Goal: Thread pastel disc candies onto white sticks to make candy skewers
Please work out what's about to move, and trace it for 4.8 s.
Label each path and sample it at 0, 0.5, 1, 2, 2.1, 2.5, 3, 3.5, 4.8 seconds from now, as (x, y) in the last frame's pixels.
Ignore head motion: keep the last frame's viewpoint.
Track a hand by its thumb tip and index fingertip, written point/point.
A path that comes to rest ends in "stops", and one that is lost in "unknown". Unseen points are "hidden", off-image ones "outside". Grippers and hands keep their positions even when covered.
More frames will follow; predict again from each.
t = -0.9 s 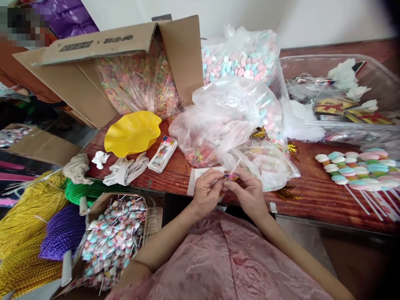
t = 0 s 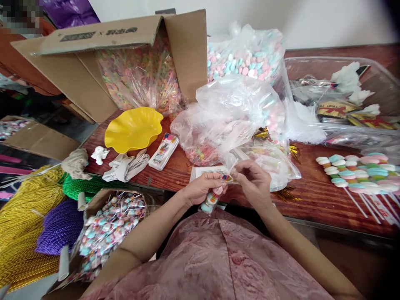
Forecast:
wrapped pastel candy skewer: (213, 197) (205, 192) (203, 157) (215, 199) (215, 202) (221, 199) (226, 184) (226, 185) (219, 214)
gold twist tie: hidden hidden hidden hidden hidden (243, 192) (251, 182) (231, 179) (239, 207)
left hand: (230, 182)/(225, 190) (230, 183)/(222, 192) (208, 163)/(208, 169) (230, 185)/(229, 191) (232, 188)/(231, 194) (236, 188)/(232, 195) (232, 183)/(230, 192) (232, 185)/(227, 195) (239, 226)/(235, 225)
right hand: (233, 175)/(233, 174) (233, 176)/(229, 181) (234, 162)/(233, 164) (234, 188)/(230, 190) (236, 192)/(232, 193) (248, 193)/(244, 192) (257, 187)/(254, 188) (236, 185)/(230, 183) (248, 220)/(236, 223)

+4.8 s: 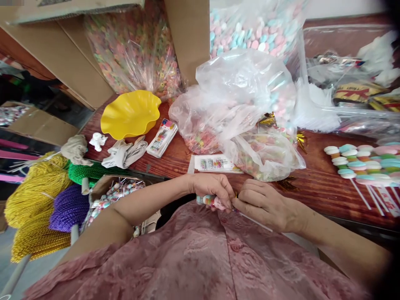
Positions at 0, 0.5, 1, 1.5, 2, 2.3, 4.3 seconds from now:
wrapped pastel candy skewer: (214, 202) (231, 193) (251, 182) (218, 152) (223, 171) (209, 169) hidden
gold twist tie: (236, 195) (244, 172) (253, 147) (232, 169) (226, 160) hidden hidden
left hand: (234, 213)/(230, 213) (239, 192)/(233, 192) (241, 164)/(246, 173) (234, 167)/(233, 165) (225, 159)/(228, 148) (213, 176)/(219, 167) (216, 166)/(217, 166)
right hand: (244, 208)/(231, 210) (243, 182)/(239, 189) (257, 155)/(251, 160) (241, 167)/(242, 175) (231, 161)/(229, 166) (214, 168)/(214, 176) (335, 177)/(335, 175)

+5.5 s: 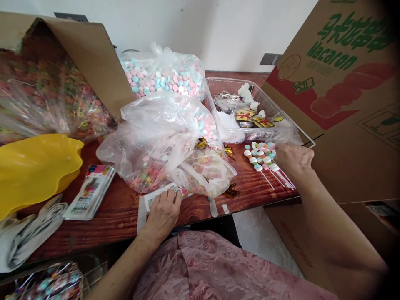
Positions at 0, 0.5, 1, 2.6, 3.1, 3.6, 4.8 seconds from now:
left hand: (173, 202)/(179, 193) (174, 200)/(178, 195) (170, 200)/(175, 198) (172, 200)/(177, 197) (173, 200)/(176, 198) (173, 199)/(174, 198) (169, 198)/(168, 201)

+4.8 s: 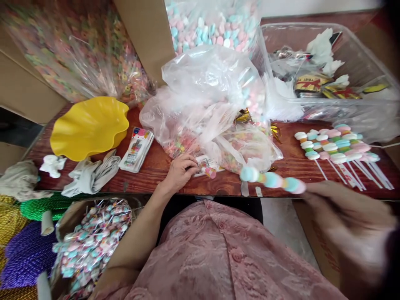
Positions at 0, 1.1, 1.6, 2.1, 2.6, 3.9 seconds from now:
pastel candy skewer: hidden (227, 182) (225, 178) (221, 183) (220, 192) (217, 184)
clear printed candy wrapper: (205, 167) (202, 163) (202, 163) (203, 179) (214, 195) (205, 186)
left hand: (200, 168)/(199, 170) (199, 170)/(200, 173) (198, 170)/(199, 174) (212, 186)/(214, 177) (225, 209)/(231, 168) (209, 193)/(207, 188)

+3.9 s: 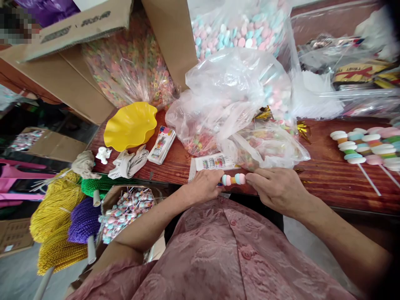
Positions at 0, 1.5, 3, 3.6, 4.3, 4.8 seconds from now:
pastel candy skewer: (231, 179) (224, 182) (222, 190) (219, 188) (213, 180) (215, 173)
clear printed candy wrapper: (220, 181) (211, 180) (219, 191) (214, 188) (212, 181) (214, 174)
left hand: (223, 187)/(222, 183) (207, 183)/(208, 181) (224, 196)/(223, 191) (218, 191)/(212, 189) (224, 188)/(218, 186) (227, 181)/(233, 157)
right hand: (255, 179)/(250, 182) (246, 185)/(239, 186) (233, 191)/(227, 192) (234, 193)/(227, 191) (232, 175)/(231, 179) (234, 168)/(231, 174)

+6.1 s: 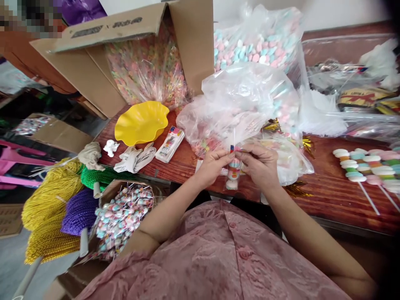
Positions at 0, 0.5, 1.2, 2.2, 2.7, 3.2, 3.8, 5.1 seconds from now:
pastel candy skewer: (234, 169) (231, 169) (225, 181) (241, 179) (248, 179) (251, 183) (233, 186) (235, 184)
clear printed candy wrapper: (234, 172) (230, 172) (225, 182) (240, 180) (248, 179) (251, 183) (233, 188) (235, 185)
gold twist tie: hidden hidden hidden hidden (309, 140) (331, 166) (350, 188) (237, 173)
left hand: (238, 155)/(237, 161) (245, 151)/(239, 154) (245, 169)/(239, 172) (254, 192)/(247, 199) (257, 175)/(246, 185) (263, 178)/(254, 188) (245, 181)/(239, 186) (244, 180)/(240, 188)
right hand: (237, 153)/(236, 154) (238, 144)/(240, 148) (247, 167)/(237, 161) (263, 192)/(259, 197) (320, 141)/(309, 142) (340, 150)/(329, 151) (346, 187)/(343, 179) (248, 182)/(238, 176)

